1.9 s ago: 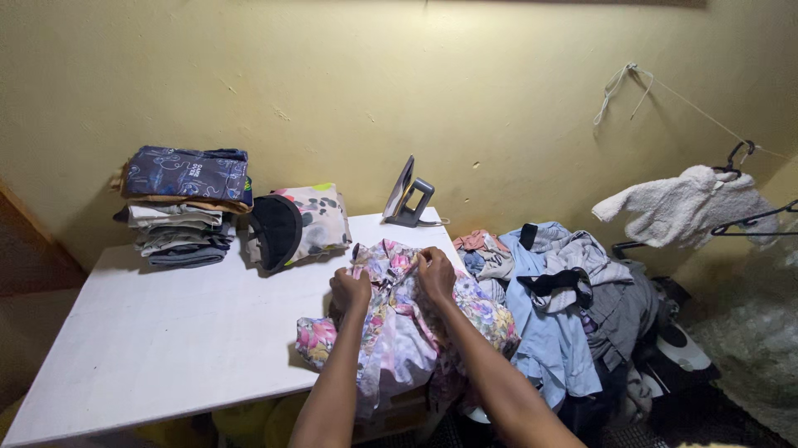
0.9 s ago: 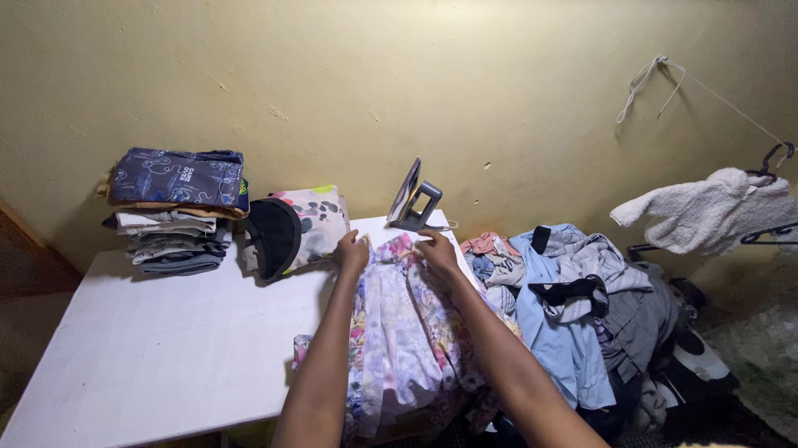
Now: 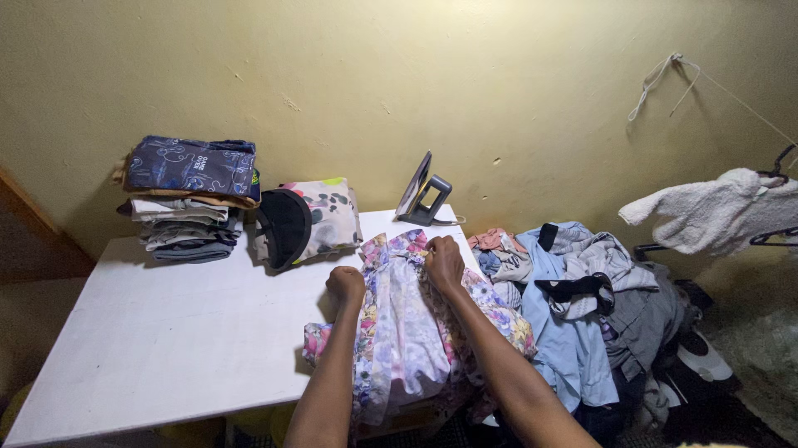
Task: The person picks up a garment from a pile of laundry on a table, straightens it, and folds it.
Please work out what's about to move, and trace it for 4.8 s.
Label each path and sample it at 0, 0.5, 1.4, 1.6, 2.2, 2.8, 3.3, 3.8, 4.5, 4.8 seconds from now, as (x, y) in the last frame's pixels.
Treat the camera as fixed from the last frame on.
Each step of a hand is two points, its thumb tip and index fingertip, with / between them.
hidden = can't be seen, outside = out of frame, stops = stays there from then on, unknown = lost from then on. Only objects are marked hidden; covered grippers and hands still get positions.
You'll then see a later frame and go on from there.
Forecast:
left hand: (349, 269)/(349, 268) (373, 266)/(369, 275) (391, 267)/(385, 258) (388, 274)/(388, 257) (384, 270)/(380, 260) (369, 288)/(367, 280) (370, 296)/(361, 300) (383, 302)/(380, 301) (382, 297)/(377, 304) (374, 281)/(372, 278)
right hand: (430, 253)/(432, 246) (420, 274)/(422, 267) (423, 272)/(420, 264) (422, 273)/(420, 265) (424, 273)/(422, 264) (435, 270)/(441, 264) (422, 285)/(424, 284) (423, 288)/(426, 287) (423, 293)/(427, 295) (426, 278)/(427, 277)

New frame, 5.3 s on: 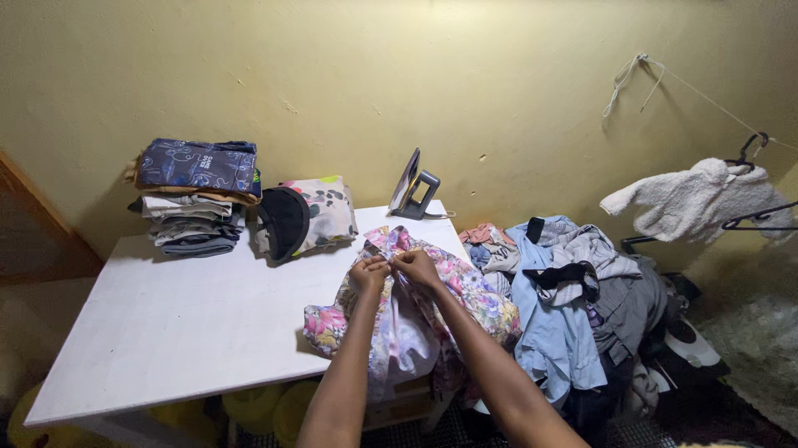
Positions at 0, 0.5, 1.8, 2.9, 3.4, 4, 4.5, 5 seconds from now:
left hand: (389, 265)/(382, 257) (389, 261)/(388, 261) (388, 278)/(385, 278) (394, 283)/(389, 286) (388, 279)/(382, 277) (388, 281)/(383, 280) (390, 282)/(387, 283) (391, 284)/(387, 285)
right hand: (393, 260)/(394, 268) (394, 260)/(397, 263) (398, 276)/(398, 270) (396, 278)/(396, 274) stops

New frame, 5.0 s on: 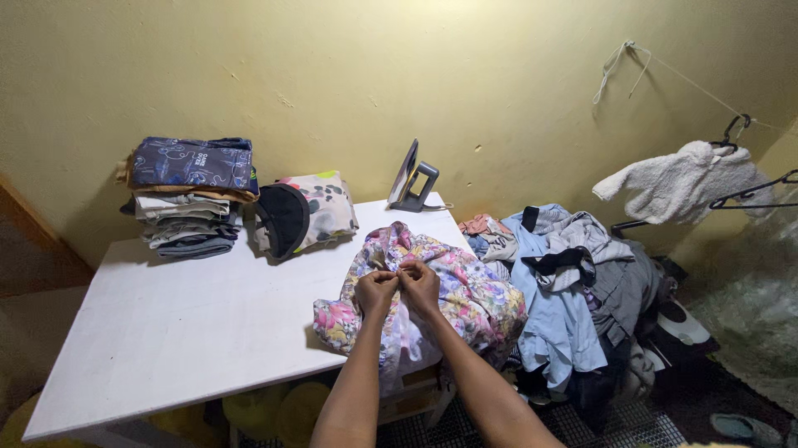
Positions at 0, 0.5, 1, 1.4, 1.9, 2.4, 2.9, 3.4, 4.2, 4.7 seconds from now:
floral button-up shirt: (409, 299) (409, 299) (407, 297) (409, 297) (409, 298) (410, 299) (410, 296) (400, 278) (408, 276) (408, 280)
left hand: (397, 276)/(393, 277) (396, 274)/(393, 274) (393, 274)/(390, 274) (393, 275)/(391, 276) (391, 275)/(391, 276) (397, 276)/(387, 271) (390, 265)/(372, 257) (334, 201)/(331, 202) (374, 253)/(369, 256) (378, 256)/(375, 257)
right hand: (397, 271)/(401, 266) (398, 269)/(403, 266) (400, 271)/(409, 261) (400, 274)/(410, 265) (398, 270)/(403, 267) (397, 263)/(393, 258) (418, 245)/(427, 228) (421, 189)/(422, 193) (393, 249)/(395, 246) (380, 253)/(379, 259)

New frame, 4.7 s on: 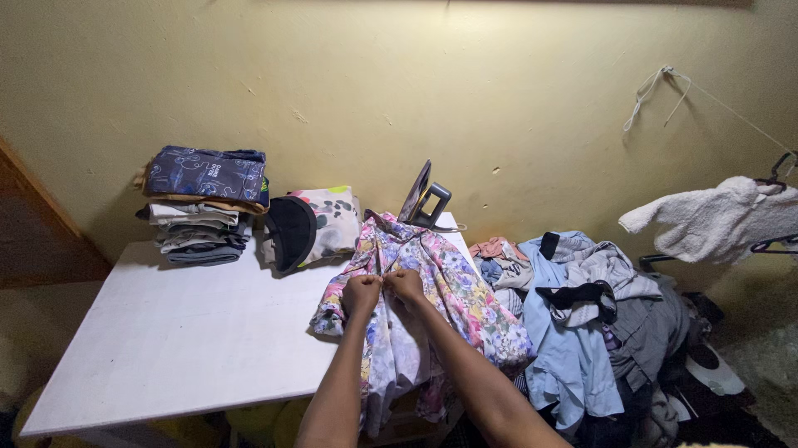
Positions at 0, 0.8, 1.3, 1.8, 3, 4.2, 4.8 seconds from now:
left hand: (380, 280)/(378, 280) (386, 272)/(379, 277) (381, 269)/(378, 275) (382, 273)/(383, 276) (386, 276)/(385, 282) (391, 298)/(385, 296) (391, 303)/(385, 301)
right hand: (384, 276)/(382, 281) (386, 274)/(385, 281) (389, 274)/(388, 281) (393, 272)/(390, 275) (414, 272)/(414, 272) (406, 295)/(411, 300) (400, 301)/(398, 298)

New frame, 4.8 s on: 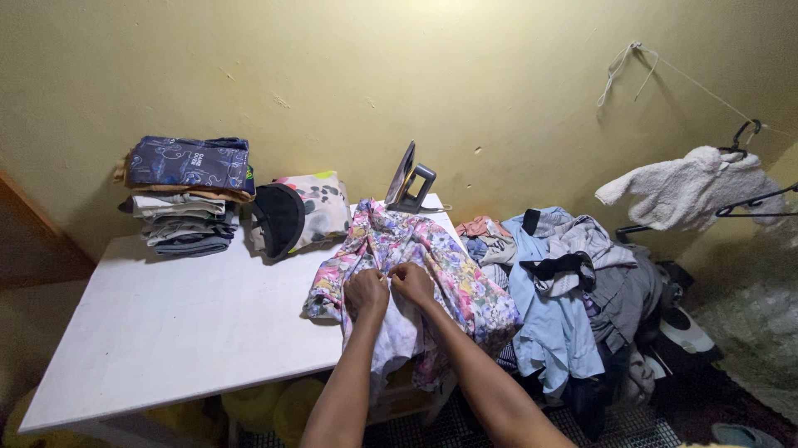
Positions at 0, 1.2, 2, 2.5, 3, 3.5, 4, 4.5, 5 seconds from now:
left hand: (385, 279)/(380, 277) (389, 268)/(385, 267) (387, 259)/(385, 258) (387, 255)/(388, 255) (394, 256)/(389, 256) (391, 257)/(388, 255) (379, 258)/(377, 256) (382, 292)/(376, 289) (388, 292)/(386, 293)
right hand: (394, 277)/(391, 275) (395, 267)/(394, 266) (398, 255)/(396, 254) (397, 257)/(396, 256) (400, 254)/(397, 253) (396, 251)/(398, 254) (404, 272)/(406, 271) (404, 288)/(405, 285) (403, 292)/(405, 289)

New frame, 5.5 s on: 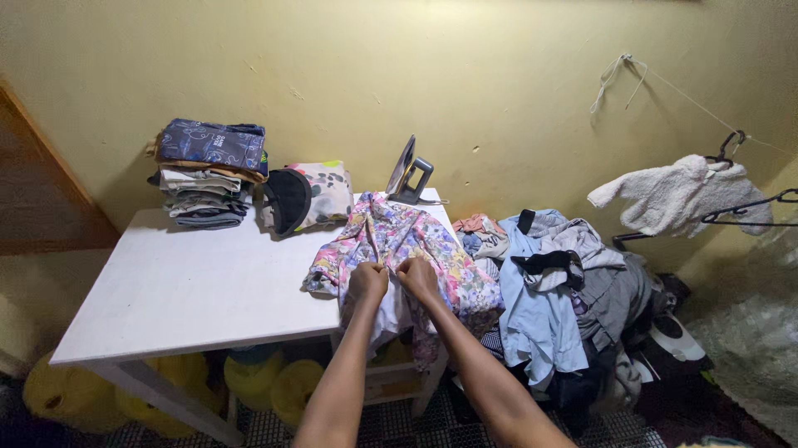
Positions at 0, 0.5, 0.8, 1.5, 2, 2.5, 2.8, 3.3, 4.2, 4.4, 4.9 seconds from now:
left hand: (386, 270)/(383, 271) (390, 271)/(387, 272) (387, 267)/(387, 270) (396, 266)/(392, 267) (389, 262)/(390, 269) (367, 262)/(360, 251) (362, 268)/(355, 267) (361, 230)/(356, 220) (385, 263)/(378, 263) (378, 258)/(374, 261) (378, 251)/(377, 252)
right hand: (397, 272)/(399, 269) (395, 269)/(396, 267) (397, 268)/(399, 267) (399, 262)/(402, 267) (396, 258)/(400, 258) (411, 253)/(421, 243) (406, 263)/(414, 261) (400, 229)/(409, 216) (402, 258)/(404, 253) (404, 255)/(404, 252) (380, 255)/(387, 258)

